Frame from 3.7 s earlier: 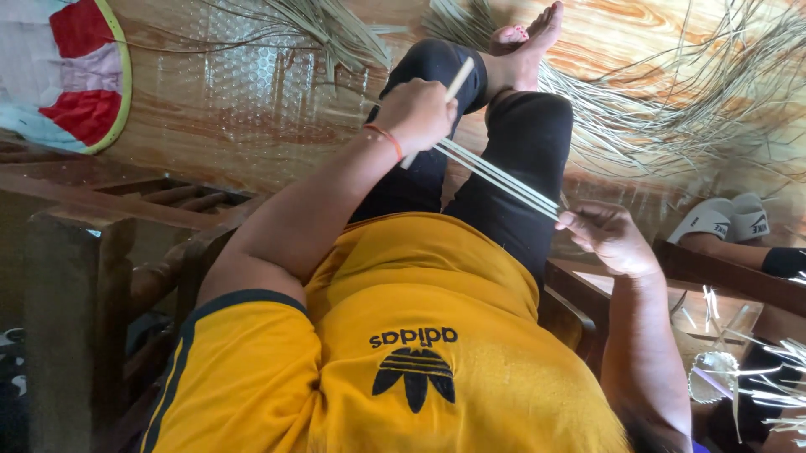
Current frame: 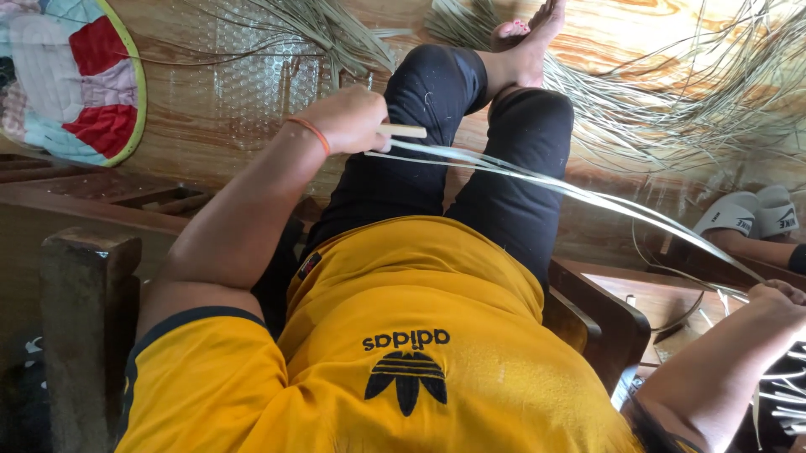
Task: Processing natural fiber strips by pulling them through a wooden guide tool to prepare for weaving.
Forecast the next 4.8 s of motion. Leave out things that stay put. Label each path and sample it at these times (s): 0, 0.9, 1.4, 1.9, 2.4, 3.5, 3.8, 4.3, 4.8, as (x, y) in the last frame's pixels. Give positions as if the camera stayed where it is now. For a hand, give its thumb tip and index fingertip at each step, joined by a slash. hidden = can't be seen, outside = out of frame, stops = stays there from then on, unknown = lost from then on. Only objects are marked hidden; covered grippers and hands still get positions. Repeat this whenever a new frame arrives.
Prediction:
flat wooden stick tool: (384, 130) (387, 142) (402, 89) (217, 9) (246, 22) (319, 46) (419, 57) (437, 33) (431, 27)
long split pale fiber strip: (567, 189) (570, 204) (594, 155) outside hidden hidden hidden hidden hidden
left hand: (380, 141)/(373, 137) (384, 116)/(377, 119) (394, 65)/(384, 73) outside (265, 7)/(261, 8) (335, 56)/(330, 58) (415, 50)/(425, 35) (436, 24)/(445, 8) (434, 20)/(439, 6)

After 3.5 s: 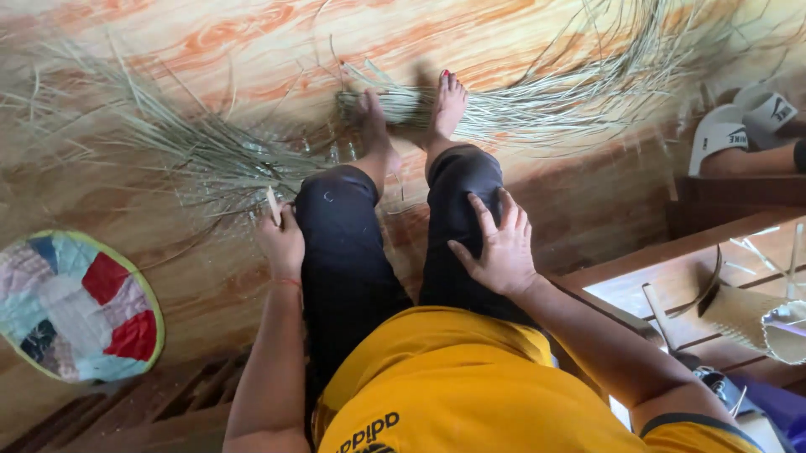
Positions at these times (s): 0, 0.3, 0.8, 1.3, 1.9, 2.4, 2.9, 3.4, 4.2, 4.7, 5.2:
flat wooden stick tool: (275, 209) (343, 190) (351, 160) (347, 155) (349, 145) (354, 190) (322, 217) (296, 240) (382, 250) (389, 245) (410, 231)
long split pale fiber strip: hidden hidden hidden hidden (458, 34) (398, 167) (400, 183) (367, 129) (430, 262) (436, 270) (450, 253)
left hand: (290, 209)/(288, 211) (338, 187)/(339, 172) (349, 151)/(349, 139) (348, 146)/(346, 135) (348, 143)/(347, 126) (358, 182)/(351, 151) (181, 265)/(166, 268) (320, 241)/(324, 245) (420, 246)/(427, 258) (428, 229)/(438, 253) (451, 229)/(448, 245)
right hand: (449, 245)/(469, 191) (478, 160)/(485, 149) (454, 88)/(455, 92) (432, 68)/(431, 70) (469, 53)/(464, 53) (427, 163)/(428, 163) (599, 138)/(587, 116) (428, 109)/(435, 89) (445, 265)/(438, 278) (441, 252)/(427, 280) (448, 273)/(453, 273)

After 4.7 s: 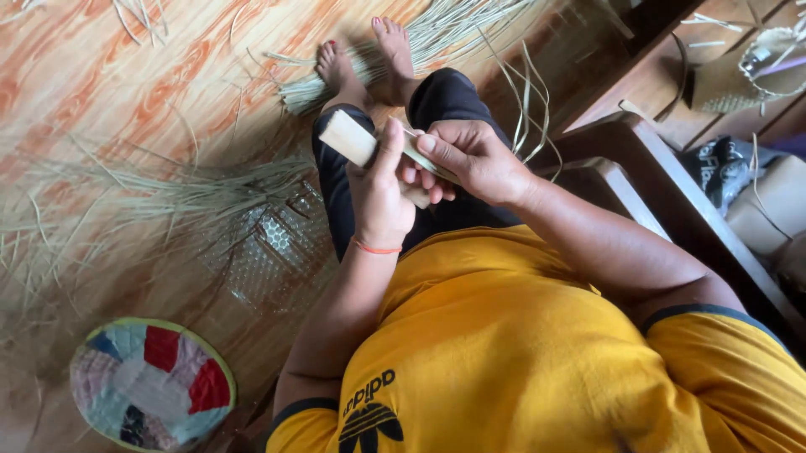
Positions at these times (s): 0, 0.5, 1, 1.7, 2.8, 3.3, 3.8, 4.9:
flat wooden stick tool: (371, 155) (391, 142) (433, 171) (463, 143) (428, 123) (468, 132) (472, 135) (475, 140)
long split pale fiber strip: (426, 157) (435, 141) (461, 149) (491, 131) (485, 127) (490, 115) (498, 121) (493, 127)
left hand: (397, 120)/(420, 141) (426, 119)/(433, 139) (448, 126)/(451, 146) (485, 102)/(496, 120) (457, 100)/(462, 117) (502, 104)/(494, 148) (510, 117)/(502, 150) (508, 124)/(497, 146)
right hand: (422, 140)/(423, 172) (438, 156)/(445, 157) (472, 158)/(479, 148) (496, 138)/(499, 155) (511, 146)/(502, 156) (507, 146)/(503, 137) (515, 157)/(512, 155) (514, 144)/(509, 151)

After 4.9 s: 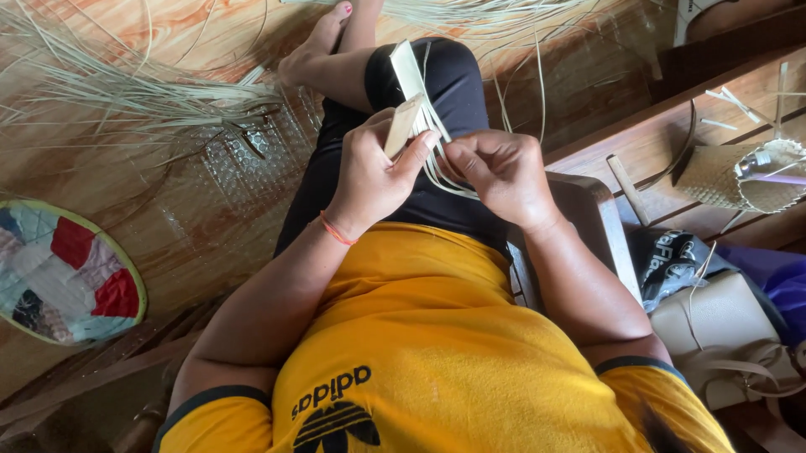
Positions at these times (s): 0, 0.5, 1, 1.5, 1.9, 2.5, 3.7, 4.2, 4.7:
flat wooden stick tool: (401, 130) (395, 132) (389, 121) (422, 148) (407, 130) (382, 122) (468, 121) (372, 61) (251, 107)
long split pale fiber strip: (431, 122) (433, 126) (429, 123) (442, 114) (440, 120) (430, 134) (379, 107) (406, 144) (395, 145)
left hand: (440, 126)/(424, 146) (445, 126)/(429, 150) (448, 116)/(426, 159) (447, 138)/(434, 153) (454, 130)/(443, 166) (427, 115)/(418, 137) (473, 125)/(451, 140) (372, 60)/(367, 78) (236, 61)/(252, 75)
right hand: (451, 150)/(444, 155) (440, 167)/(439, 174) (439, 168)/(436, 173) (452, 152)/(452, 165) (452, 157)/(449, 170) (443, 169)/(437, 178) (453, 163)/(452, 189) (429, 186)/(427, 199) (439, 176)/(438, 194)

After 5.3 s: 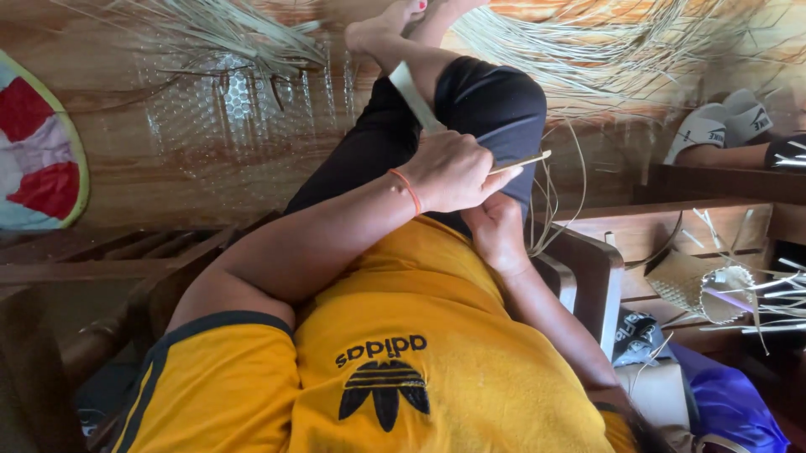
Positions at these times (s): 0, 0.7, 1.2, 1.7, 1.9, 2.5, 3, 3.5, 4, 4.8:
flat wooden stick tool: (501, 167) (406, 71) (427, 74) (495, 126) (461, 87) (426, 37) (483, 129) (321, 34) (511, 157) (428, 42)
long split pale fiber strip: (426, 116) (417, 163) (467, 137) (420, 103) (454, 155) (448, 145) (458, 179) (445, 154) (433, 112) (460, 144)
left hand: (498, 175)/(470, 181) (403, 81)/(397, 84) (461, 62)/(449, 47) (494, 134)/(478, 145) (456, 83)/(455, 88) (449, 53)/(444, 67) (483, 133)/(463, 143) (348, 6)/(336, 22) (508, 161)/(486, 168) (450, 41)/(443, 16)
right hand: (463, 202)/(461, 213) (439, 208)/(434, 219) (493, 172)/(491, 176) (481, 181)/(488, 181) (469, 189)/(468, 188) (465, 185)/(461, 205) (464, 196)/(453, 208) (478, 195)/(471, 207) (495, 184)/(504, 194) (486, 180)/(486, 193)

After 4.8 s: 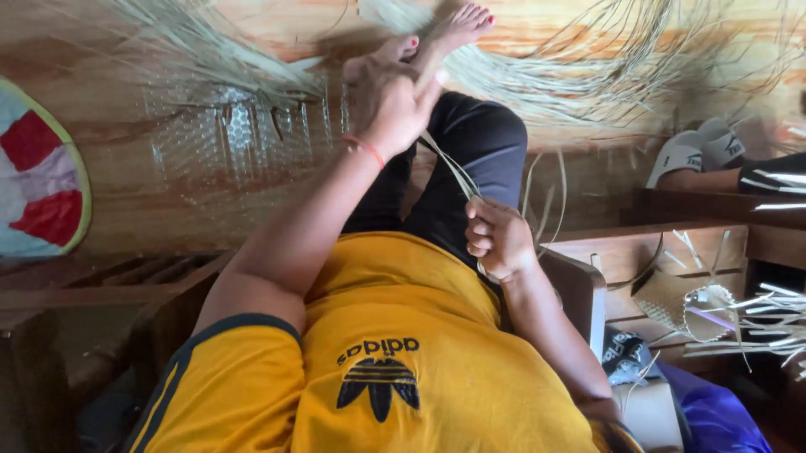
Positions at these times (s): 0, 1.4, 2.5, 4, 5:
flat wooden stick tool: (424, 73) (436, 70) (406, 68) (490, 176) (376, 80)
long split pale fiber strip: (453, 167) (441, 171) (444, 163) (431, 120) (466, 139)
left hand: (445, 73)/(439, 50) (459, 92)/(431, 96) (427, 61)/(415, 71) (500, 170)/(470, 178) (401, 50)/(417, 66)
right hand: (478, 201)/(478, 213) (460, 211)/(457, 219) (479, 201)/(474, 214) (462, 208)/(459, 219) (489, 197)/(479, 215)

